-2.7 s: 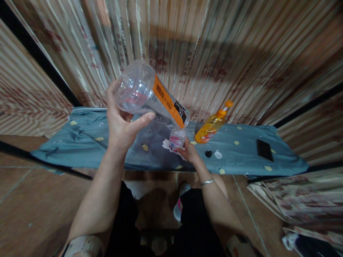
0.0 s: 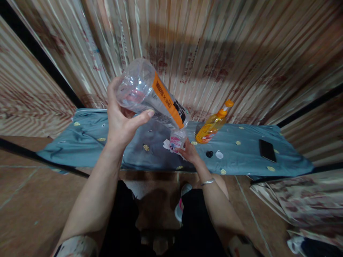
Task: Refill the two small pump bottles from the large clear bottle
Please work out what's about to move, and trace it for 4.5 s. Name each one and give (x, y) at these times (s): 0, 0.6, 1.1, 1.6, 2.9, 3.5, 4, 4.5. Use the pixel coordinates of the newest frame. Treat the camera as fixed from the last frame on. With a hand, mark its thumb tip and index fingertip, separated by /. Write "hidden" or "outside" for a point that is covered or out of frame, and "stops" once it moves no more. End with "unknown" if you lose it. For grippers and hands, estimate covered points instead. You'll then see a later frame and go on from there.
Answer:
large clear bottle with orange label: (153, 96) (155, 96) (156, 94) (156, 93) (158, 90) (158, 90) (160, 88) (161, 89)
left hand: (151, 125)/(124, 78) (151, 128)/(126, 78) (153, 127)/(127, 75) (155, 128)/(127, 75) (156, 126)/(129, 71) (157, 109)/(131, 69) (161, 107)/(133, 67) (163, 106)/(135, 66)

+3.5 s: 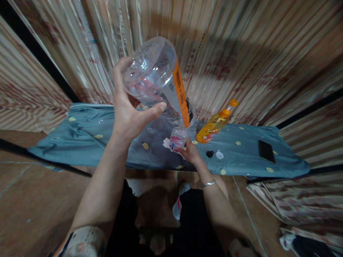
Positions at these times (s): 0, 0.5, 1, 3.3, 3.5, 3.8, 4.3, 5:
large clear bottle with orange label: (163, 84) (165, 83) (166, 84) hidden (146, 121) (146, 132) (160, 140) (162, 135)
left hand: (161, 106)/(133, 59) (165, 104)/(135, 58) (167, 103)/(137, 57) unknown

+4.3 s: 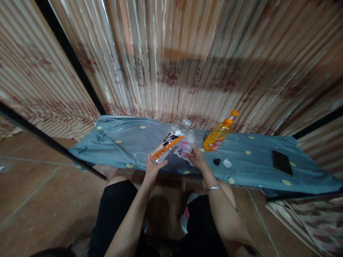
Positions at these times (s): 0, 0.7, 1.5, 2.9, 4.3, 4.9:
large clear bottle with orange label: (169, 144) (171, 141) (158, 136) stops
black bottle cap: (217, 161) (217, 161) (217, 161) (203, 132) (193, 133) (193, 134)
left hand: (168, 161)/(157, 150) (172, 160)/(164, 146) (161, 154)/(152, 143) (191, 154)/(186, 144) stops
right hand: (183, 153)/(186, 147) (184, 153)/(187, 148) (183, 154)/(188, 146) (201, 137)/(196, 131) (191, 138)/(192, 136) (191, 138)/(191, 133)

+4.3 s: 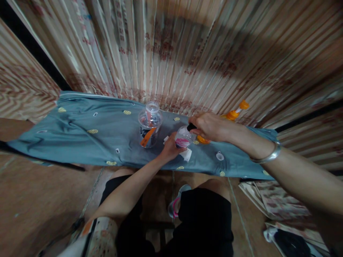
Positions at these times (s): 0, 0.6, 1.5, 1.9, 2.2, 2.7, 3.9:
white tissue: (185, 153) (185, 153) (185, 153) (185, 153) (185, 153) (185, 153) (200, 139)
right hand: (189, 132)/(190, 129) (189, 132)/(189, 126) (191, 131)/(188, 127) (193, 131)/(189, 126) (190, 132)/(189, 124) (190, 131)/(191, 128) (200, 137)/(200, 138)

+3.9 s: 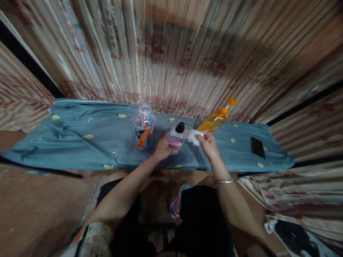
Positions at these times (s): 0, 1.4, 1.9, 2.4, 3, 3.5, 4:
white tissue: (194, 137) (189, 134) (180, 127) (179, 130) (186, 128) (188, 131) (176, 127)
right hand: (193, 135)/(194, 137) (183, 145)/(184, 134) (176, 140)/(168, 132) (179, 145)/(169, 139) (184, 133)/(186, 122) (186, 138)/(184, 127) (187, 129)/(179, 126)

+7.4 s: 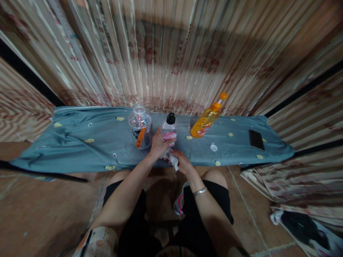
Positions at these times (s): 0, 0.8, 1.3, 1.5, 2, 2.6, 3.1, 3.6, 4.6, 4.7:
large clear bottle with orange label: (140, 128) (140, 128) (140, 128) (140, 128) (140, 128) (140, 128) (140, 128) (140, 128) (148, 126) (149, 125)
small clear bottle with pink label: (169, 133) (168, 131) (187, 135) (198, 138) (208, 138) stops
black bottle cap: (171, 119) (169, 114) (190, 121) (205, 126) (218, 126) (220, 126) (220, 126) (220, 126) hidden hidden
white bottle cap: (214, 147) (214, 147) (214, 147) (214, 147) (214, 147) (214, 147) (213, 148) (183, 150) (145, 110) (145, 110)
white tissue: (171, 158) (172, 149) stops
left hand: (175, 139)/(166, 130) (173, 135)/(164, 127) (192, 142)/(184, 132) (197, 144)/(192, 133) (208, 152)/(201, 138) (206, 152)/(199, 136) (191, 151)/(186, 137) (162, 144)/(145, 124) (154, 134)/(141, 118) (154, 134)/(141, 118)
right hand: (168, 149)/(168, 152) (169, 145)/(172, 130) (184, 146)/(190, 133) (191, 146)/(197, 139) (199, 145)/(206, 141) (202, 148)/(212, 138) (208, 147)/(210, 145) (181, 152)/(186, 143) (153, 115)/(144, 112) (153, 116)/(145, 113)

